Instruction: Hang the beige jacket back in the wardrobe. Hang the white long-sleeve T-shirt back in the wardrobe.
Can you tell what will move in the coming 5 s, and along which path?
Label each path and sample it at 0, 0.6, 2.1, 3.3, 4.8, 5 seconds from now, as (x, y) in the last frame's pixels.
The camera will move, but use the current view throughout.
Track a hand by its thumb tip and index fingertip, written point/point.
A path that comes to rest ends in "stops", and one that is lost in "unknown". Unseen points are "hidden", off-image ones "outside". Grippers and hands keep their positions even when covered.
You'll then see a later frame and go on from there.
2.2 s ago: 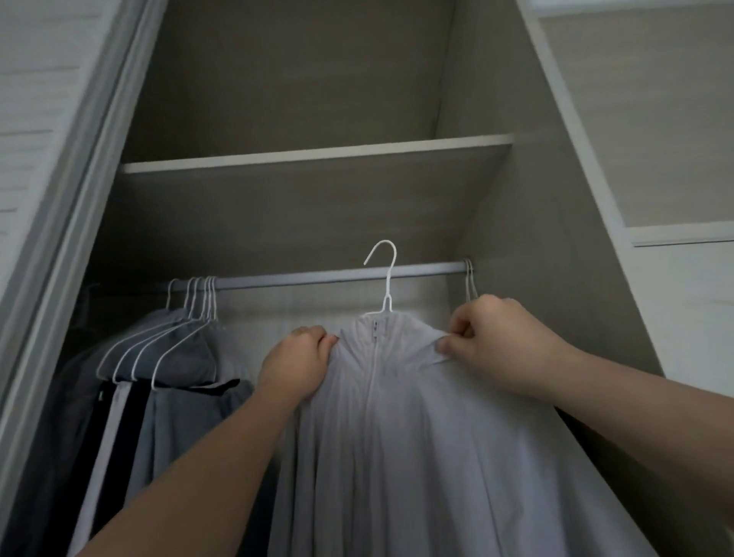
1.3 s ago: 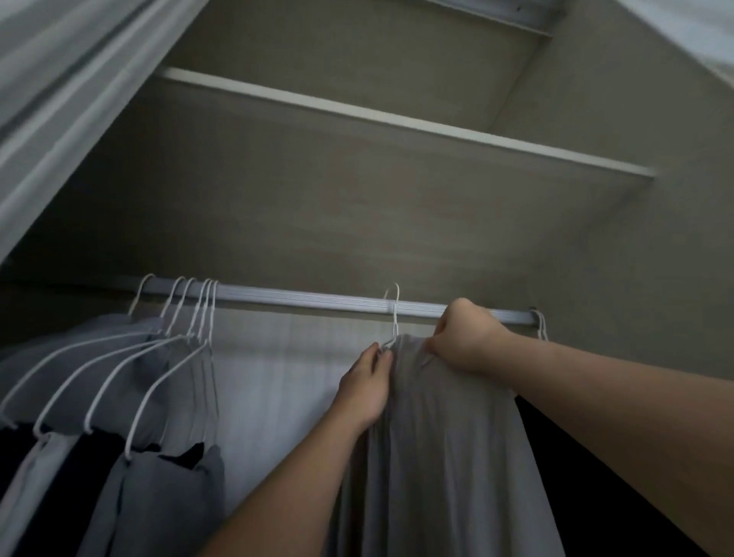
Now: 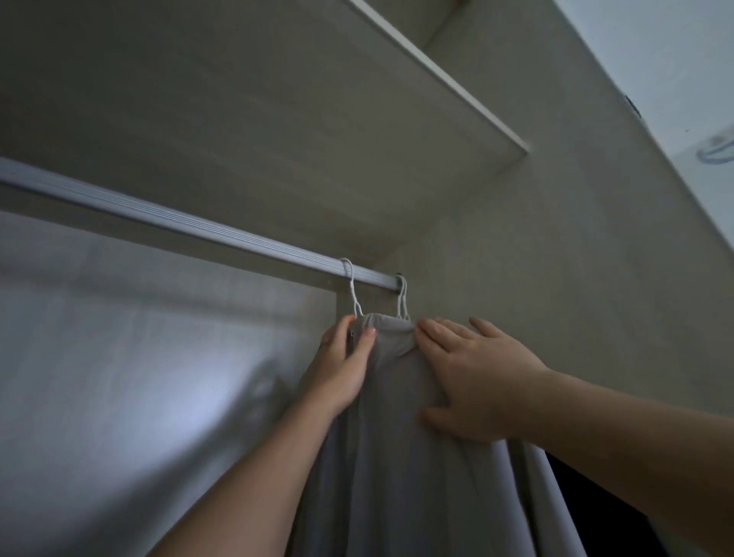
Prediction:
beige zip jacket on hanger: (419, 459) (469, 470) hidden hidden hidden hidden
left hand: (373, 325)/(359, 315) (414, 341)/(394, 324) unknown
right hand: (411, 407)/(409, 317) (466, 422)/(479, 360) unknown

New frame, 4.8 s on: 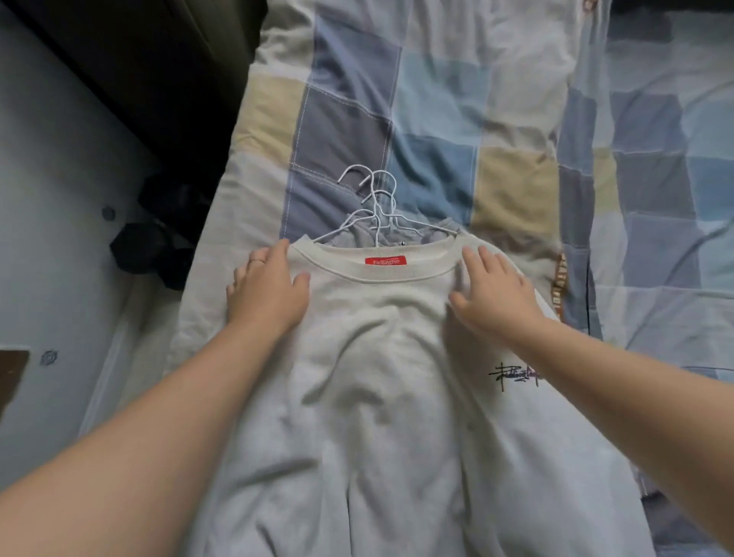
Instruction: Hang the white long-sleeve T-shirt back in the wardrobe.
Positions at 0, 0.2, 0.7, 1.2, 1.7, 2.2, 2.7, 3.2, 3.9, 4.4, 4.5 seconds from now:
white long-sleeve T-shirt on hanger: (396, 402) (394, 402) (423, 509) outside hidden hidden hidden hidden hidden hidden hidden
left hand: (303, 271)/(283, 241) (295, 243)/(289, 239) (287, 294)/(275, 308) unknown
right hand: (455, 292)/(467, 249) (465, 272)/(477, 224) (619, 338)/(631, 359) unknown

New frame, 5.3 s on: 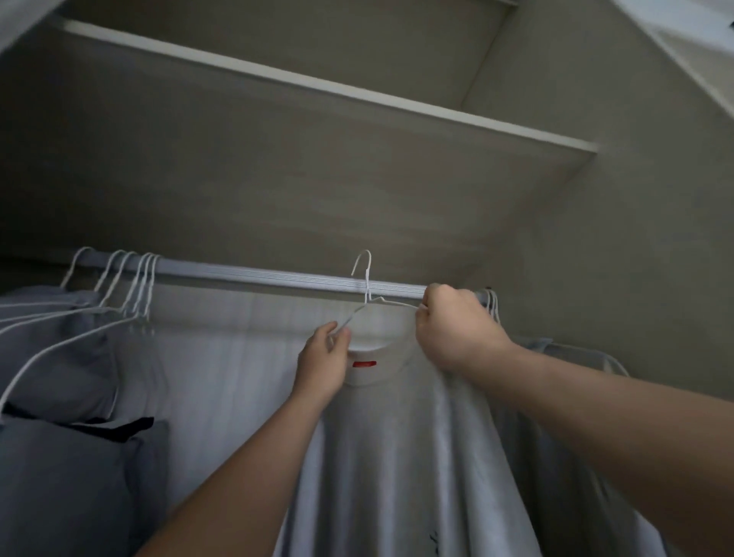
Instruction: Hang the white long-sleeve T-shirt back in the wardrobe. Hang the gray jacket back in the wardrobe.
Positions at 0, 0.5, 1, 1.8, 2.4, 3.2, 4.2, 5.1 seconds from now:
white long-sleeve T-shirt on hanger: (401, 459) (373, 482) (403, 491) (524, 489) (551, 496) outside hidden hidden
left hand: (343, 329)/(337, 324) (343, 340)/(340, 325) (368, 347)/(359, 324) (486, 354)/(465, 335) (511, 358)/(490, 339) outside unknown
right hand: (428, 306)/(427, 315) (392, 337)/(395, 350) (375, 403)/(386, 329) (517, 434)/(512, 344) (541, 428)/(542, 354) unknown

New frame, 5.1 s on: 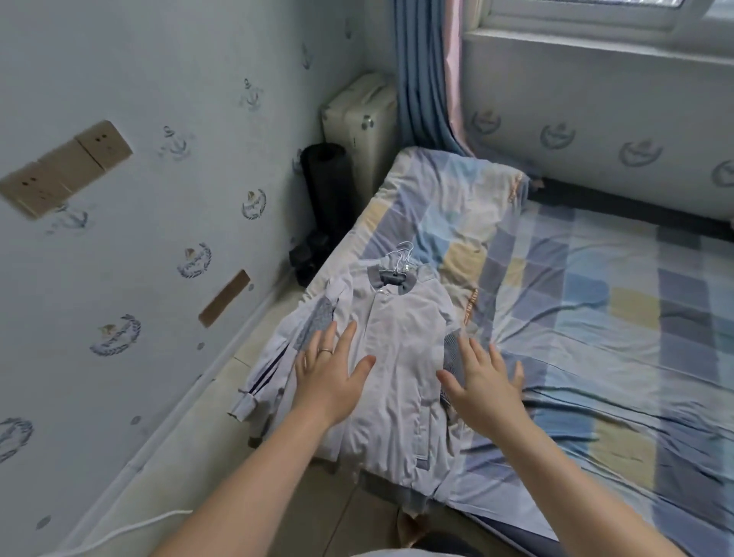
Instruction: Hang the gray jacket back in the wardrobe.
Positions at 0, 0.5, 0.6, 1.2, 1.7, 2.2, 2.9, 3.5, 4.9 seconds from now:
gray jacket with dark collar on hanger: (384, 368) (384, 368) (384, 368) (384, 368) (381, 330) (367, 327) (398, 363) outside hidden
left hand: (369, 354)/(353, 319) (367, 281)/(357, 262) (365, 276)/(356, 260) (367, 280)/(363, 267) (366, 274)/(363, 272) (356, 261)/(352, 261) (426, 276)/(416, 276) outside unknown
right hand: (440, 364)/(463, 328) (420, 289)/(438, 267) (413, 281)/(430, 262) (410, 301)/(420, 292) (426, 292)/(429, 291) (437, 298)/(435, 302) (539, 399)/(536, 392) unknown

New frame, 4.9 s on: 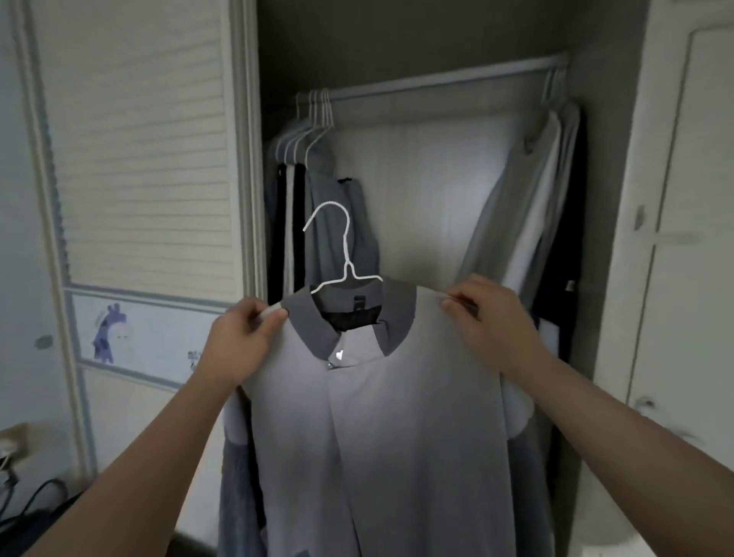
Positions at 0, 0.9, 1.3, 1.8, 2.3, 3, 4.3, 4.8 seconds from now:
gray jacket with dark collar on hanger: (384, 431) (472, 227) (474, 183) (443, 176) (447, 192) (460, 201) (543, 208) (474, 222)
left hand: (281, 311)/(270, 326) (413, 136)/(412, 148) (415, 124)/(413, 135) (404, 116)/(409, 115) (410, 124)/(417, 123) (436, 135)/(436, 118) (546, 118)/(544, 111) (524, 171)/(531, 134)
right hand: (446, 300)/(451, 313) (512, 103)/(514, 115) (468, 96)/(474, 102) (422, 102)/(426, 102) (426, 118)/(432, 117) (430, 170)/(440, 118) (528, 166)/(546, 111) (577, 214)/(600, 172)

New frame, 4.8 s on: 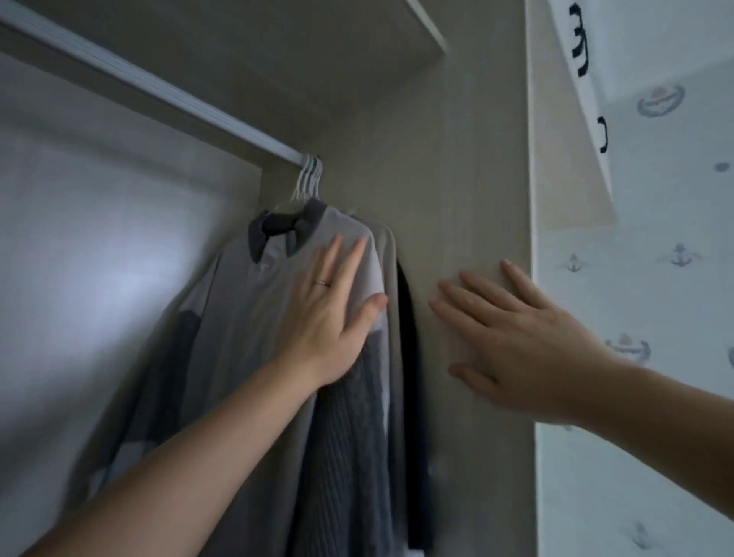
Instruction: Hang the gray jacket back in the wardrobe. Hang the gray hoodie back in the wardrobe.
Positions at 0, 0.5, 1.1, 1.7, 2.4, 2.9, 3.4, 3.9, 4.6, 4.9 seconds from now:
left hand: (379, 293)/(361, 238) outside unknown
right hand: (458, 367)/(449, 310) outside unknown

